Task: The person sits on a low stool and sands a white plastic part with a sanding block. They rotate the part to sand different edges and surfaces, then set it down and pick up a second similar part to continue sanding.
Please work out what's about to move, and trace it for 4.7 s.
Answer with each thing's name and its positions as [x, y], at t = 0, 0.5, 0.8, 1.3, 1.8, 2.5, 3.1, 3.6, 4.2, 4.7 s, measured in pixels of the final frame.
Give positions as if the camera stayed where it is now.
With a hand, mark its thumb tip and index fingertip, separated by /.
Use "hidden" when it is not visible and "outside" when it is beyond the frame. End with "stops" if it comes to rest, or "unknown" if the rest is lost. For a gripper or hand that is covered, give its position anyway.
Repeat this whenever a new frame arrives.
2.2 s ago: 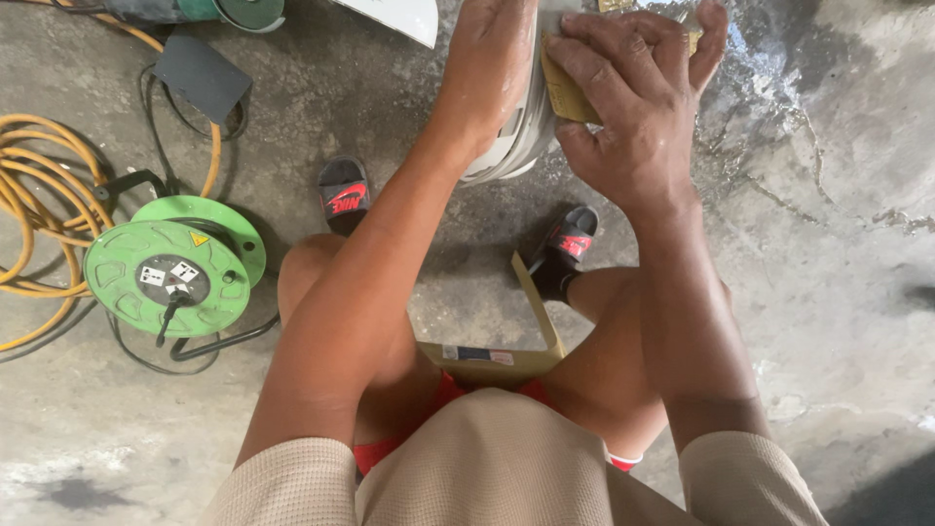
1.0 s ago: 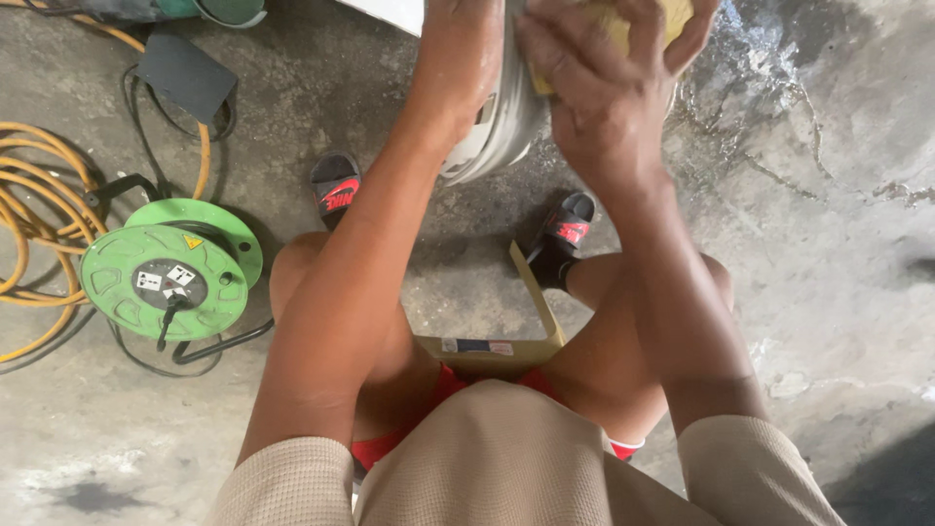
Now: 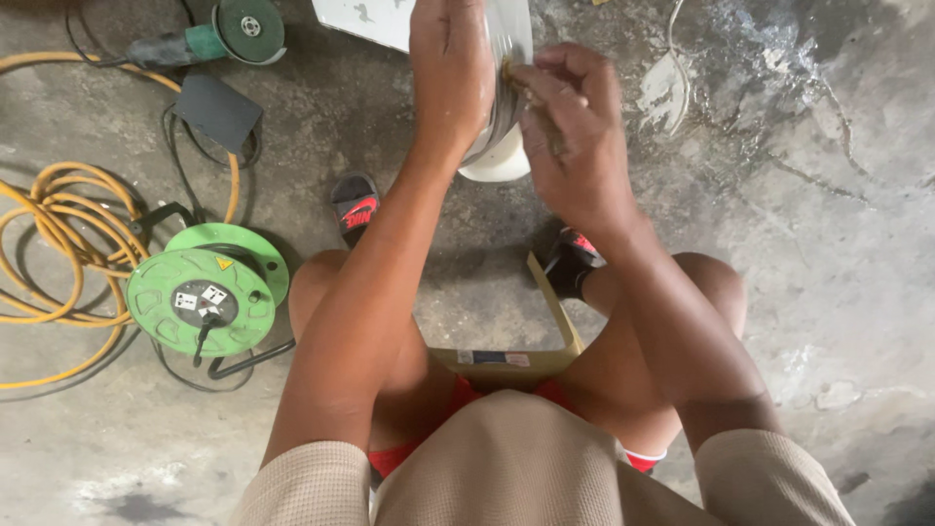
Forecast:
grey-white plastic mirror housing: [500, 61] [515, 43] [526, 35] [515, 34] [512, 36] [527, 61] [531, 64] [526, 83] [513, 86] [515, 103]
yellow-backed folded sandpaper: [523, 91] [554, 115] [546, 132] [516, 123] [504, 130] [552, 125] [581, 118] [584, 106] [566, 119] [571, 105]
left hand: outside/[479, 7] outside/[502, 1] outside/[514, 5] outside/[493, 9] [472, 13]/[486, 10] [525, 9]/[509, 55] [529, 13]/[516, 63] [535, 13]/[528, 57] [513, 6]/[507, 46] [516, 9]/[522, 40]
right hand: [527, 123]/[520, 78] [534, 99]/[541, 75] [518, 110]/[529, 92] [531, 131]/[520, 91] [509, 127]/[535, 79] [547, 106]/[547, 84] [549, 102]/[560, 90] [556, 85]/[557, 76] [529, 91]/[536, 85] [538, 87]/[537, 70]

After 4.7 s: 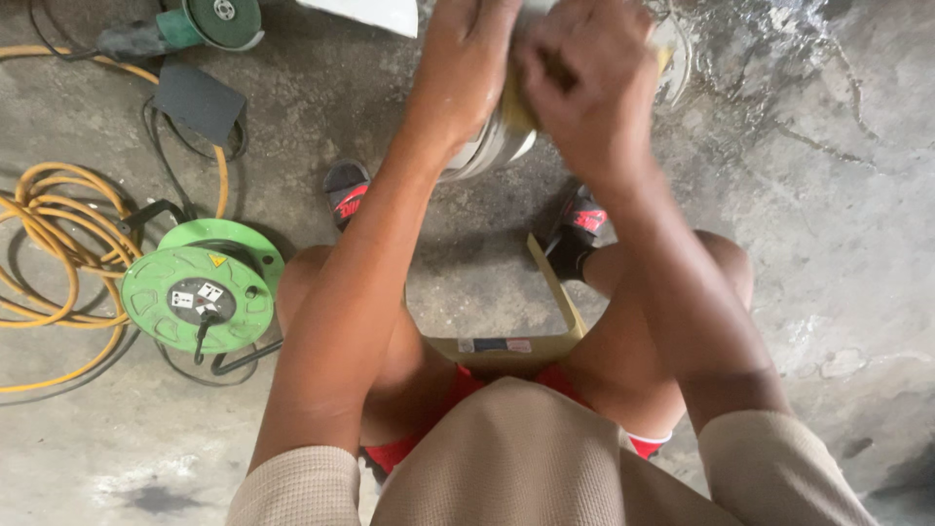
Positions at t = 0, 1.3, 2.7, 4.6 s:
grey-white plastic mirror housing: [504, 80] [468, 73] [482, 77] [471, 33]
yellow-backed folded sandpaper: [562, 80] [525, 101] [571, 79] [510, 74]
left hand: outside/[508, 11] outside outside/[482, 17] outside
right hand: [526, 63]/[524, 44] [495, 151]/[506, 74] [529, 105]/[494, 73] [503, 111]/[483, 73]

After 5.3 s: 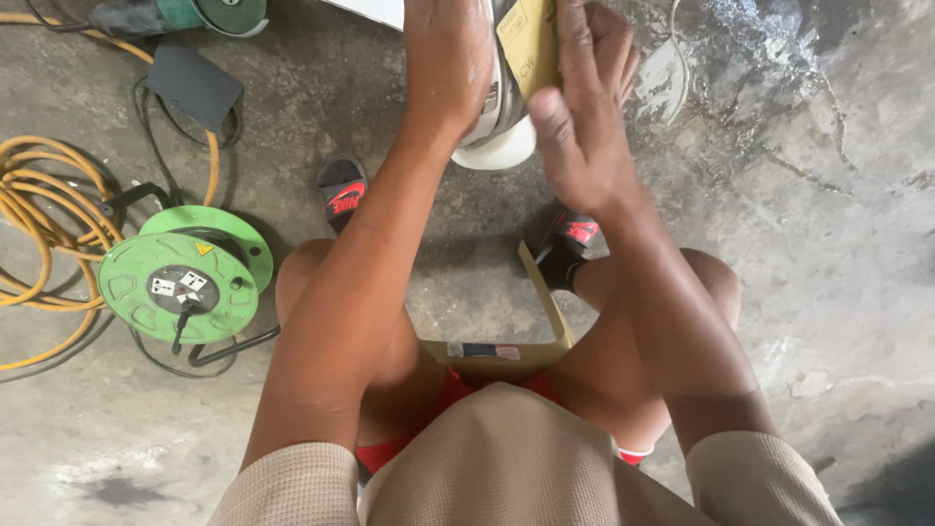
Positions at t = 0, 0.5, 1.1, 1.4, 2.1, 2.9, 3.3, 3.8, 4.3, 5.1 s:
grey-white plastic mirror housing: [494, 61] [514, 55] [506, 62] [509, 64] [512, 64] [498, 58] [494, 60] [492, 53] [488, 47] [549, 45]
yellow-backed folded sandpaper: [532, 47] [575, 63] [567, 62] [577, 56] [574, 43] [550, 81] [543, 84] [544, 104] [547, 72] [670, 51]
left hand: outside/[472, 5] outside/[489, 16] outside/[484, 5] outside/[490, 7] outside/[485, 2] outside/[485, 13] outside/[458, 16] outside outside outside/[534, 6]
right hand: [534, 91]/outside [536, 73]/[577, 44] [532, 70]/[566, 48] [533, 61]/[574, 54] [532, 49]/[574, 36] [532, 55]/[568, 46] [521, 73]/[552, 68] [525, 106]/[552, 107] [522, 73]/[554, 65] outside

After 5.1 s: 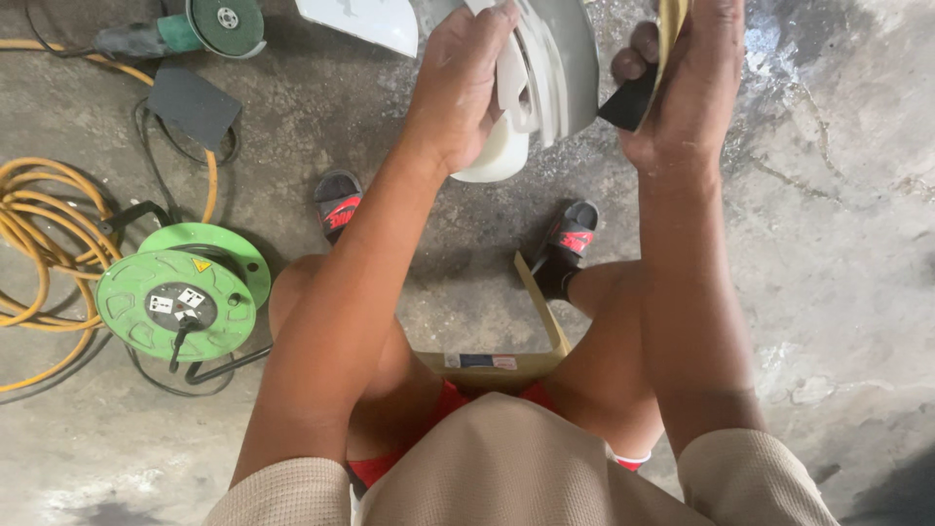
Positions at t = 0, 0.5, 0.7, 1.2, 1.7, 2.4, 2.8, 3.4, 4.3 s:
grey-white plastic mirror housing: [538, 61] [495, 31] [472, 43] [438, 39] [431, 35] [436, 32] [449, 37] [462, 37] [455, 3]
yellow-backed folded sandpaper: [653, 66] [629, 82] [548, 63] [488, 48] [480, 66] [478, 88] [485, 119] [506, 83] [604, 23]
left hand: [506, 19]/[522, 25] [488, 21]/[511, 22] outside outside outside outside outside/[475, 4] outside/[494, 8] outside
right hand: outside [655, 49]/outside [526, 105]/[551, 37] [511, 145]/[490, 69] [533, 145]/[475, 80] [533, 135]/[473, 91] [526, 120]/[465, 104] [538, 114]/[484, 91] [584, 91]/[610, 24]

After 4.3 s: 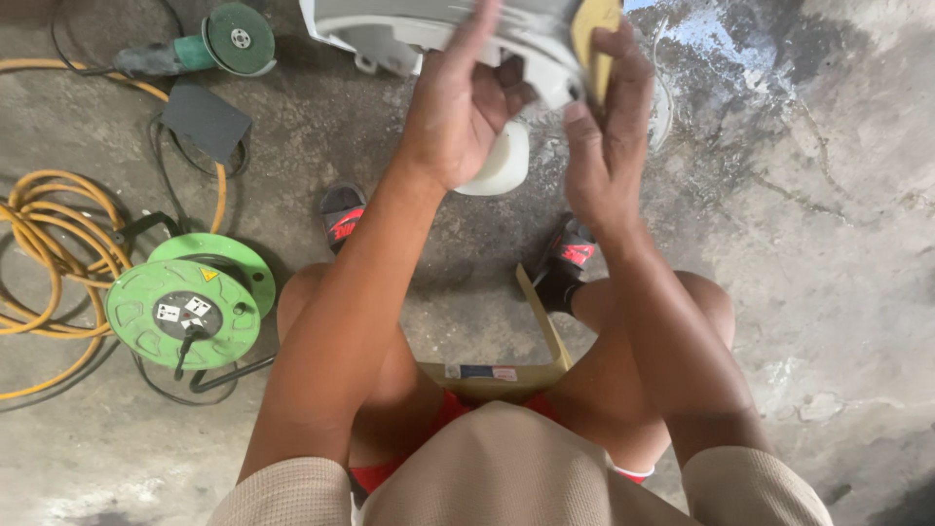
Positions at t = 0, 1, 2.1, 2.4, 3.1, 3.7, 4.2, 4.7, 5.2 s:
grey-white plastic mirror housing: [453, 26] [399, 20] outside outside outside outside outside outside outside
yellow-backed folded sandpaper: [595, 44] [592, 3] [614, 11] outside [553, 18] outside outside [555, 10] [555, 4]
left hand: [478, 3]/outside [497, 53]/[531, 23] [478, 87]/[502, 33] [488, 84]/[518, 39] [475, 57]/[528, 17] [460, 48]/[517, 11] [462, 45]/[518, 14] [480, 43]/[525, 7] [481, 49]/[522, 14]
right hand: [576, 108]/[601, 45] [582, 81]/[594, 8] [566, 79]/[575, 13] [577, 68]/[585, 10] [538, 77]/[545, 18] [554, 55]/outside [584, 47]/outside [558, 71]/[553, 23] [565, 52]/[561, 1]

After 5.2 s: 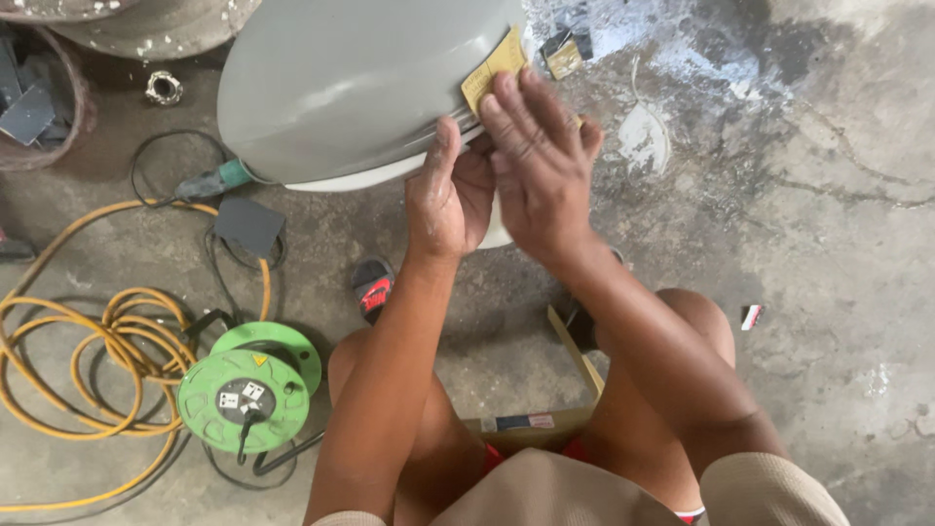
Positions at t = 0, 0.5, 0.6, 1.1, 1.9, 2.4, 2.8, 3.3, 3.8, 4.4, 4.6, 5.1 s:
grey-white plastic mirror housing: [368, 82] [394, 74] [401, 71] [409, 110] [448, 163] [444, 176] [454, 182] [448, 183] [418, 190] [419, 189] [430, 189] [412, 148]
yellow-backed folded sandpaper: [500, 80] [604, 56] [673, 41] [501, 100] [464, 106] [464, 140] [474, 132] [461, 128] [459, 140] [460, 138] [454, 127] [475, 160]
left hand: [444, 129]/[476, 94] [401, 120]/[449, 84] [390, 122]/[440, 86] [426, 98]/[482, 87] [456, 105]/[494, 106] [445, 117]/[484, 110] [442, 119]/[479, 115] [442, 123]/[475, 118] [425, 125]/[459, 121] [427, 128]/[457, 123] [430, 126]/[458, 119] [406, 90]/[430, 94]
right hand: [520, 115]/[503, 78] [615, 108]/[612, 82] [673, 63]/[722, 16] [516, 192]/[499, 146] [491, 187]/[468, 145] [490, 202]/[466, 158] [499, 195]/[472, 156] [482, 192]/[459, 148] [480, 190]/[454, 150] [486, 195]/[458, 157] [485, 192]/[461, 152] [528, 217]/[497, 189]

